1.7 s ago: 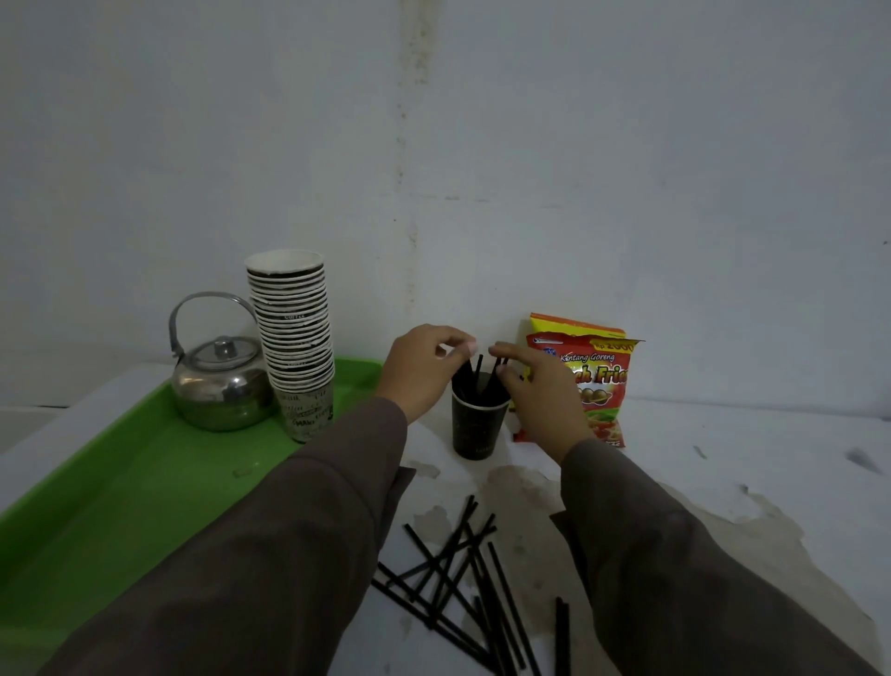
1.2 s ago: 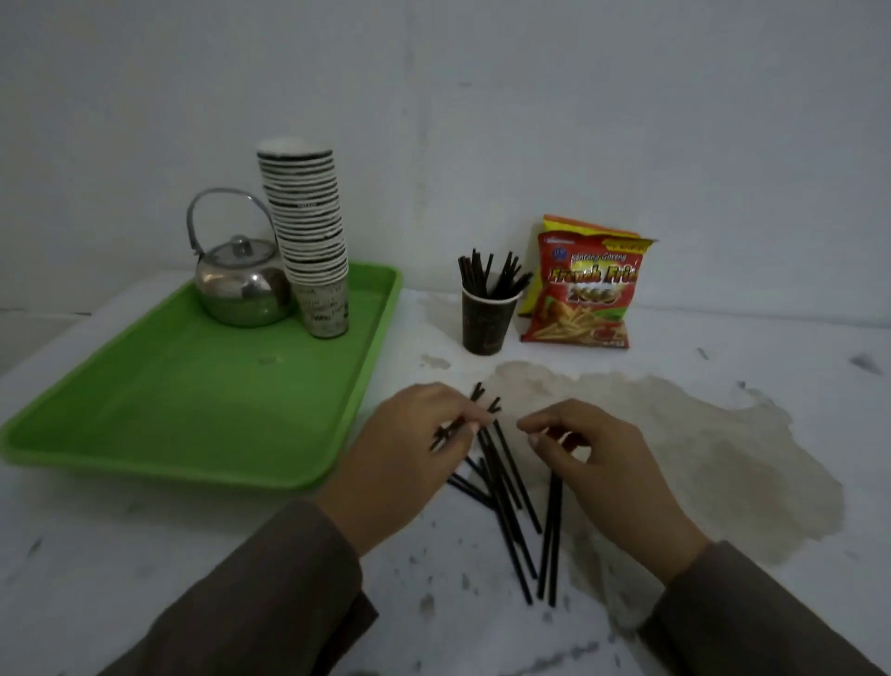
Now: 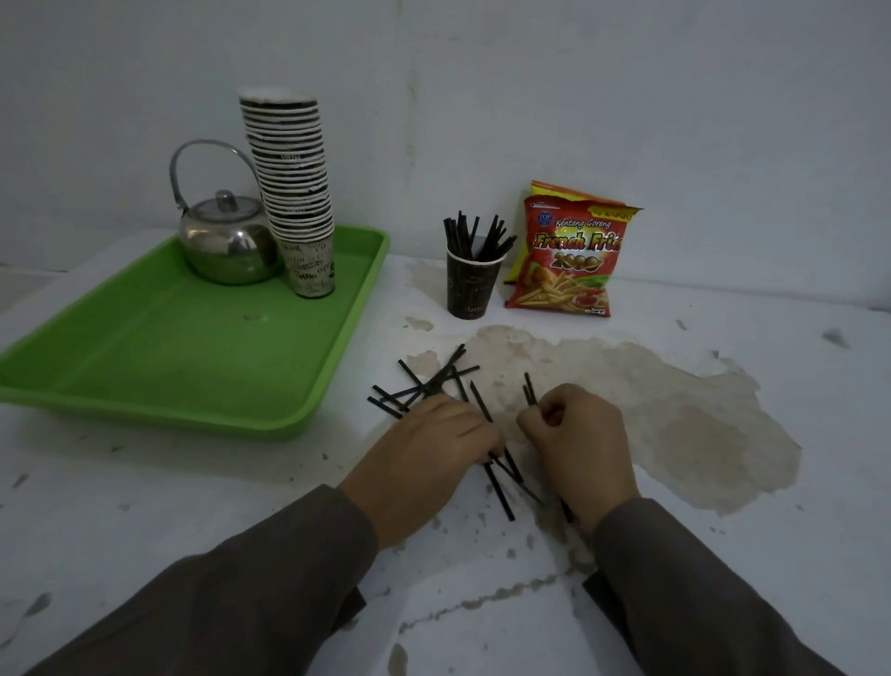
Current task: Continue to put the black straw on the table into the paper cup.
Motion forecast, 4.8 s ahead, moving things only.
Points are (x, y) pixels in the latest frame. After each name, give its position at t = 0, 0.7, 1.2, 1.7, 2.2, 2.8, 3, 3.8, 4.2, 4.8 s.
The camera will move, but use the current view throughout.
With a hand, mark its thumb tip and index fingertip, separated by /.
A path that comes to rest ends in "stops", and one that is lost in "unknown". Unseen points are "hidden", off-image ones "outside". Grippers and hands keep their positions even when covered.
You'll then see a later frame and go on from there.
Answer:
bunch of black straws: (544, 439) (518, 345) (514, 205) (497, 216) (490, 228) hidden hidden hidden hidden hidden
bunch of black straws: (487, 453) (462, 350) (467, 191) (479, 171) (468, 206) hidden hidden hidden hidden hidden
bunch of black straws: (489, 425) (489, 425) (489, 425) (489, 425) (489, 425) (489, 425) (489, 425) (487, 413) (489, 412) (534, 416)
bunch of black straws: (405, 396) (405, 396) (405, 396) (405, 396) (405, 396) (405, 396) (405, 396) (410, 416) (422, 432) (452, 414)
left hand: (478, 447)/(498, 453) (469, 316)/(473, 285) (475, 168)/(471, 61) (486, 150)/(481, 59) (474, 182)/(480, 108) (455, 187)/(475, 170) (450, 281)/(471, 271) (415, 431)/(466, 400) (461, 446)/(478, 421) (480, 418)/(485, 417)
right hand: (526, 407)/(533, 420) (524, 303)/(525, 279) (523, 160)/(537, 110) (496, 192)/(500, 152) (486, 212)/(488, 176) (509, 203)/(507, 183) (489, 291)/(484, 286) (484, 410)/(486, 408) (489, 413)/(498, 419) (522, 388)/(507, 396)

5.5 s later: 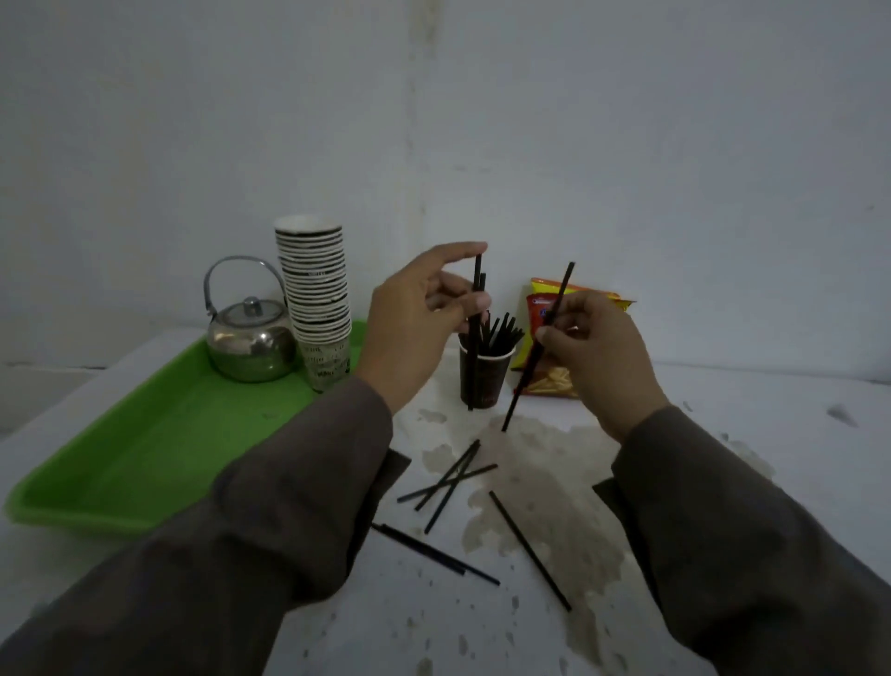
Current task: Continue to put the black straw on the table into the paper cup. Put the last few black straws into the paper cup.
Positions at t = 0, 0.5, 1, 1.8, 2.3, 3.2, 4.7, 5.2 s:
bunch of black straws: (539, 346) (521, 270) (503, 314) (512, 292) (497, 321) hidden hidden hidden
bunch of black straws: (475, 329) (486, 261) (480, 310) (485, 277) (483, 315) hidden hidden hidden
bunch of black straws: (432, 552) (432, 552) (432, 552) (432, 552) (432, 552) (425, 541) (479, 250) (488, 301)
single black straw: (529, 549) (529, 549) (529, 549) (529, 549) (529, 549) (503, 511) (523, 277) (503, 312)
left hand: (486, 297)/(484, 245) (494, 239)/(494, 203) (486, 307)/(488, 280) (494, 257)/(494, 232) (488, 306)/(495, 294) (456, 547)/(470, 537) (487, 233)/(483, 169) (492, 299)/(500, 266)
right hand: (539, 326)/(545, 312) (520, 263)/(545, 192) (497, 324)/(506, 271) (512, 291)/(525, 242) (504, 309)/(499, 297) (523, 515)/(509, 515) (525, 264)/(532, 230) (503, 316)/(501, 293)

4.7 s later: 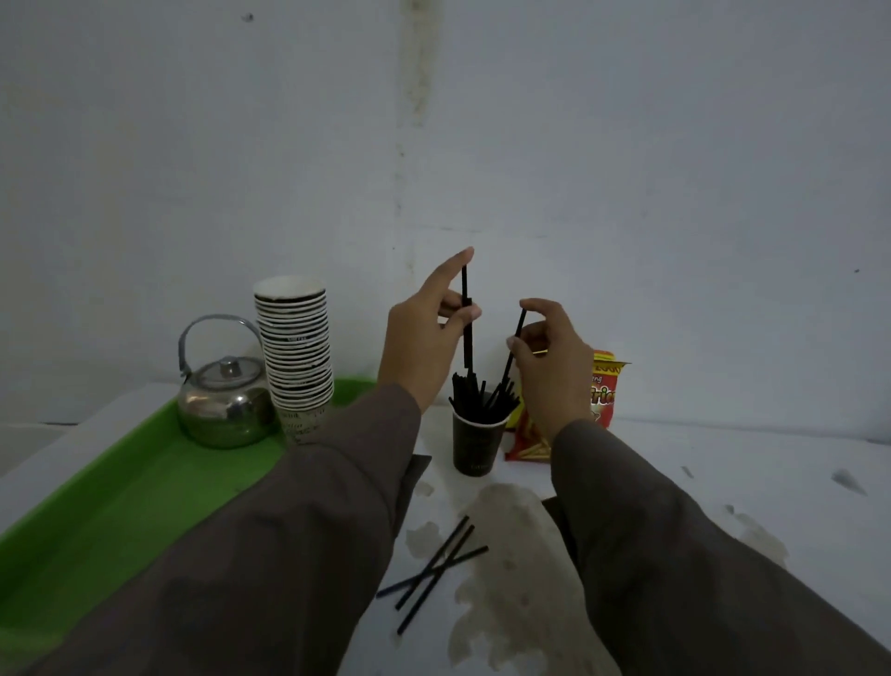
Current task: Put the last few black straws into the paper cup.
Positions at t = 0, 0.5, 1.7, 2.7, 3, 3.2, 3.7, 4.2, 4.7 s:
bunch of black straws: (466, 323) (477, 370) hidden hidden hidden hidden hidden hidden hidden
single black straw: (512, 351) (492, 383) hidden hidden hidden hidden hidden hidden hidden
single black straw: (433, 571) (433, 571) (433, 571) (469, 575) (471, 513) (468, 439) (482, 348) (477, 387) hidden
pair of black straws: (434, 571) (434, 571) (434, 571) (492, 553) (517, 494) (531, 406) (516, 341) (497, 394) hidden
left hand: (475, 306)/(470, 244) (481, 367)/(488, 334) (441, 533)/(437, 503) (431, 555)/(441, 557) (433, 517)/(461, 504) (453, 442)/(475, 430) (485, 350)/(489, 347) (475, 397)/(473, 396) (478, 411)/(477, 370)
right hand: (514, 334)/(520, 300) (493, 384)/(491, 360) (462, 536)/(434, 505) (497, 540)/(483, 534) (511, 484)/(500, 463) (528, 404)/(519, 403) (510, 340)/(509, 335) (495, 403)/(495, 398) (498, 397)/(505, 366)

